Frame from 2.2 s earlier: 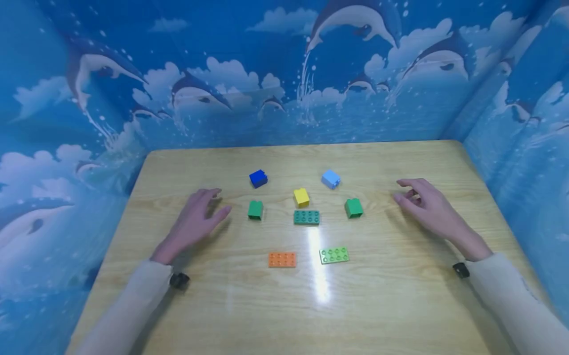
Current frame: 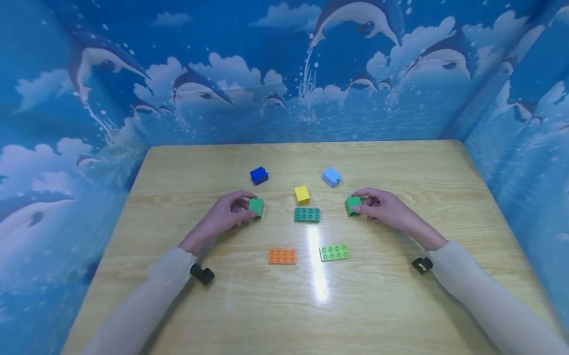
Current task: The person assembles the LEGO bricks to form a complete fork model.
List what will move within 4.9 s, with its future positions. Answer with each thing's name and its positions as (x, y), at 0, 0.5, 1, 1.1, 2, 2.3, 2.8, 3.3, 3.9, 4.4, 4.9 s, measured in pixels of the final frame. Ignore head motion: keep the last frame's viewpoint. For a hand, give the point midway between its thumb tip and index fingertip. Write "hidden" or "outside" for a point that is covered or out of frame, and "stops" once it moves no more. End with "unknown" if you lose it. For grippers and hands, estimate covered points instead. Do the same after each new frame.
green square brick: (257, 207) (255, 209) (243, 210) (241, 211) (225, 208) stops
green square brick: (354, 206) (353, 208) (354, 209) (355, 210) (355, 211) (355, 211) (357, 215) (353, 211) (314, 207) (278, 210) (249, 207)
left hand: (256, 205) (253, 206) (240, 209) (237, 210) (221, 208) stops
right hand: (352, 202) (352, 205) (353, 206) (354, 207) (354, 209) (355, 208) (355, 211) (351, 208) (314, 202) (277, 207) (247, 206)

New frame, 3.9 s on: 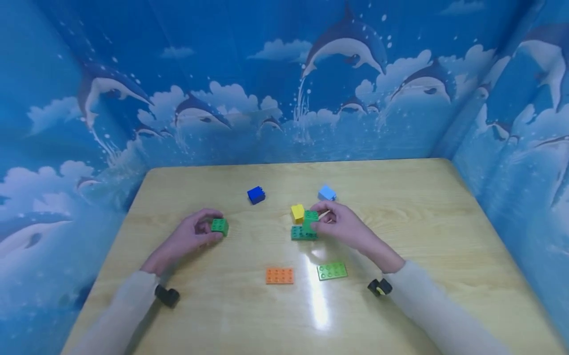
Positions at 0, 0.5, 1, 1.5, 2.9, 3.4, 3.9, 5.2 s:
green square brick: (310, 222) (275, 225) (247, 223) (228, 222) (216, 220) stops
right hand: (310, 217) (274, 222) (245, 222) (227, 222) (215, 220) (213, 220) (214, 220) (228, 220)

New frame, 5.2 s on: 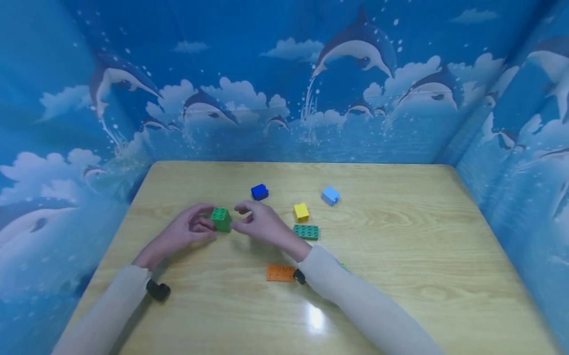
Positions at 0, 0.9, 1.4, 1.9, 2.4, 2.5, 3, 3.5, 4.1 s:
orange flat plate: (281, 273) (281, 273) (281, 273) (281, 273) (282, 272) (282, 272) (285, 265) (288, 259) (293, 258)
lime green flat plate: (344, 266) (344, 266) (344, 266) (344, 266) (335, 271) (335, 271) (334, 266) (325, 260) (320, 257)
left hand: (214, 221) (230, 251) (259, 255) (273, 269) (277, 275) (277, 275) (280, 268) (284, 261) (289, 260)
right hand: (232, 215) (294, 226) (327, 252) (339, 268) (339, 273) (339, 274) (337, 269) (329, 263) (324, 259)

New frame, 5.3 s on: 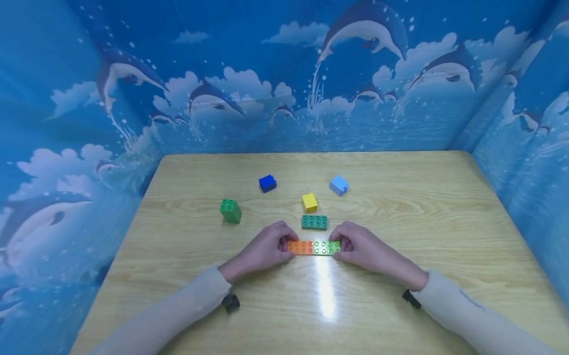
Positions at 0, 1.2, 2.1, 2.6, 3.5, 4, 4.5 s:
light blue square brick: (339, 185) (339, 185) (338, 185) (340, 186) (354, 188) (352, 204) (347, 223)
right hand: (332, 250) (351, 190) (343, 188) (344, 188) (355, 185) (353, 201) (347, 223)

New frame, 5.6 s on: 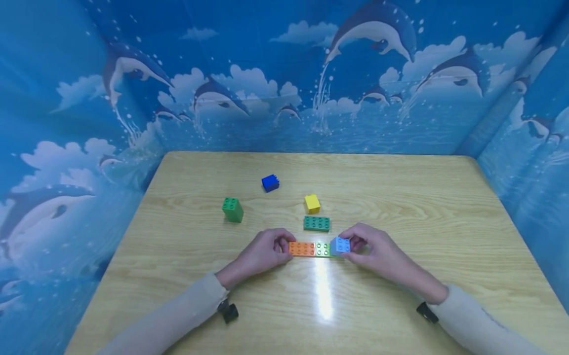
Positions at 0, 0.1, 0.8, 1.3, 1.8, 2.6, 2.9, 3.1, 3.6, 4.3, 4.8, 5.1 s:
right hand: (342, 250) (342, 250) (338, 250) (337, 250) (338, 251) (341, 222) (330, 205) (320, 201) (313, 199) (311, 202) (314, 202) (315, 201)

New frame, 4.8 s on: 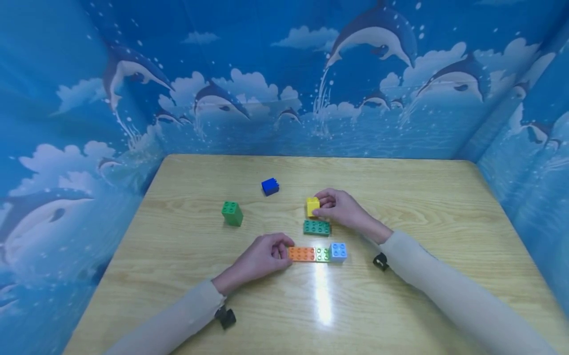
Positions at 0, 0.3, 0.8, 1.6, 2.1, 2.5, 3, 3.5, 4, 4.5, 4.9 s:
yellow square brick: (313, 207) (314, 204) (316, 203) (321, 222) (322, 233) (320, 244) (319, 250) stops
right hand: (314, 205) (315, 204) (317, 201) (323, 220) (323, 234) (320, 243) (320, 251) stops

